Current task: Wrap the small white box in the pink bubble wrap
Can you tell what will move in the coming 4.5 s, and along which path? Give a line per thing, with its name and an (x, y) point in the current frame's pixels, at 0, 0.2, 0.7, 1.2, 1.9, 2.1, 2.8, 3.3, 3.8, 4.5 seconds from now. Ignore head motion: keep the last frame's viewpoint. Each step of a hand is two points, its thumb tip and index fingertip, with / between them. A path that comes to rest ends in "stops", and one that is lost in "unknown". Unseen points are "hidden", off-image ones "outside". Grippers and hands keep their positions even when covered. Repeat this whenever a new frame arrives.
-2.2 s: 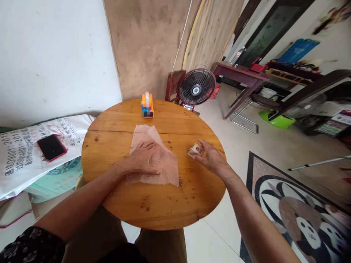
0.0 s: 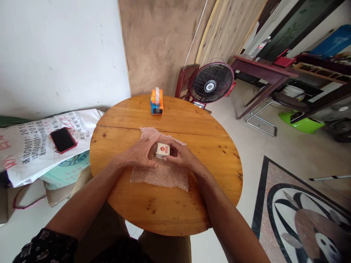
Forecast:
pink bubble wrap sheet: (160, 160) (160, 160) (164, 156) (165, 149) (167, 144) (166, 144) (164, 149) (165, 150) (164, 150) (159, 148)
left hand: (158, 165)/(164, 139) (159, 165)/(165, 138) (156, 185)/(159, 150) (153, 169)/(156, 172) (161, 145)/(159, 146) (160, 145)/(159, 145) (161, 148)/(158, 149) (161, 149)/(158, 150) (161, 148)/(159, 149) (143, 151)/(137, 146)
right hand: (163, 158)/(161, 147) (163, 152)/(160, 139) (174, 132)/(170, 124) (175, 131)/(172, 124) (170, 144)/(168, 136) (168, 145)/(167, 142) (168, 147)/(166, 143) (170, 144)/(168, 143) (165, 151)/(162, 150) (160, 154)/(156, 141)

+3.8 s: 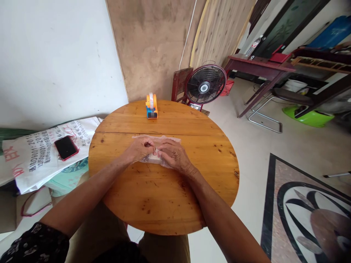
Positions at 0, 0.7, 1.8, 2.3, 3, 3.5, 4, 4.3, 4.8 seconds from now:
pink bubble wrap sheet: (157, 151) (153, 149) (156, 148) (159, 149) (164, 150) stops
left hand: (155, 149)/(153, 150) (138, 153)/(133, 149) (148, 151)/(145, 152) (154, 151)/(152, 150) (153, 155)/(156, 156) (155, 155)/(157, 154) (157, 157)/(161, 148) (157, 156)/(162, 146) (156, 156)/(161, 152)
right hand: (158, 152)/(156, 152) (154, 156)/(150, 143) (154, 156)/(146, 139) (155, 156)/(146, 143) (157, 157)/(156, 148) (164, 143)/(155, 140) (163, 135)/(157, 131) (165, 133)/(159, 126) (171, 143)/(170, 133)

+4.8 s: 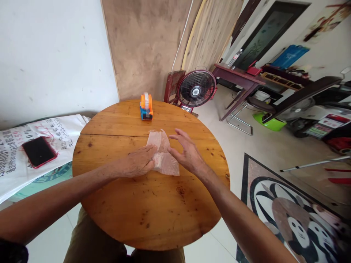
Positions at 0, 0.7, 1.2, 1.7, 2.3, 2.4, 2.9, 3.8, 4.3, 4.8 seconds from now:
pink bubble wrap sheet: (162, 154) (159, 152) (156, 150) stops
left hand: (154, 162)/(158, 157) (155, 161)/(158, 157) (156, 160)/(156, 160) (155, 159)/(157, 161) (160, 156)/(150, 157) (158, 158)/(152, 156) (151, 162)/(155, 156) (153, 160)/(160, 159) (152, 161)/(159, 161) (148, 159)/(148, 150)
right hand: (170, 149)/(169, 138) (169, 156)/(166, 147) (160, 152)/(161, 141) (162, 158)/(157, 144) (165, 162)/(156, 142) (165, 160)/(157, 142) (163, 134)/(167, 131) (157, 136)/(158, 131) (155, 132)/(158, 132) (155, 138)/(160, 138)

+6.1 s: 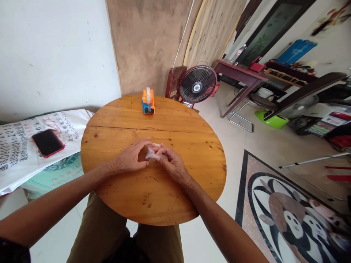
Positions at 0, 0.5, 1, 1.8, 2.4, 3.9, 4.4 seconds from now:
small white box with red logo: (153, 154) (157, 152) (158, 150) (158, 152) (157, 151) (150, 143) (154, 145)
pink bubble wrap sheet: (153, 153) (157, 150) (158, 149) (158, 150) (157, 149) (150, 143) (154, 145)
left hand: (149, 161)/(153, 144) (153, 153)/(157, 147) (158, 152)/(159, 147) (160, 157)/(163, 144) (160, 154)/(161, 144) (149, 141)/(150, 136) (152, 142)/(153, 137)
right hand: (156, 157)/(157, 159) (162, 150)/(161, 147) (159, 151)/(160, 138) (162, 144)/(160, 135) (163, 136)/(162, 139) (151, 150)/(148, 137) (153, 153)/(154, 135)

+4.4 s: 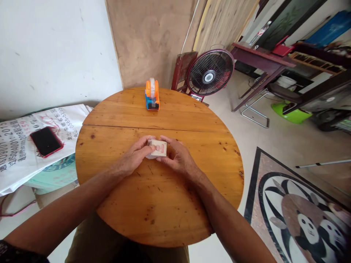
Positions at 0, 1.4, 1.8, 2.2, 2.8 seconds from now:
left hand: (155, 146)/(156, 139) (146, 137)/(143, 132) (156, 147)/(153, 131) (155, 148)/(153, 131) (145, 136)/(144, 130)
right hand: (157, 157)/(158, 136) (168, 159)/(167, 132) (161, 161)/(161, 135) (161, 159)/(160, 136) (169, 148)/(164, 147)

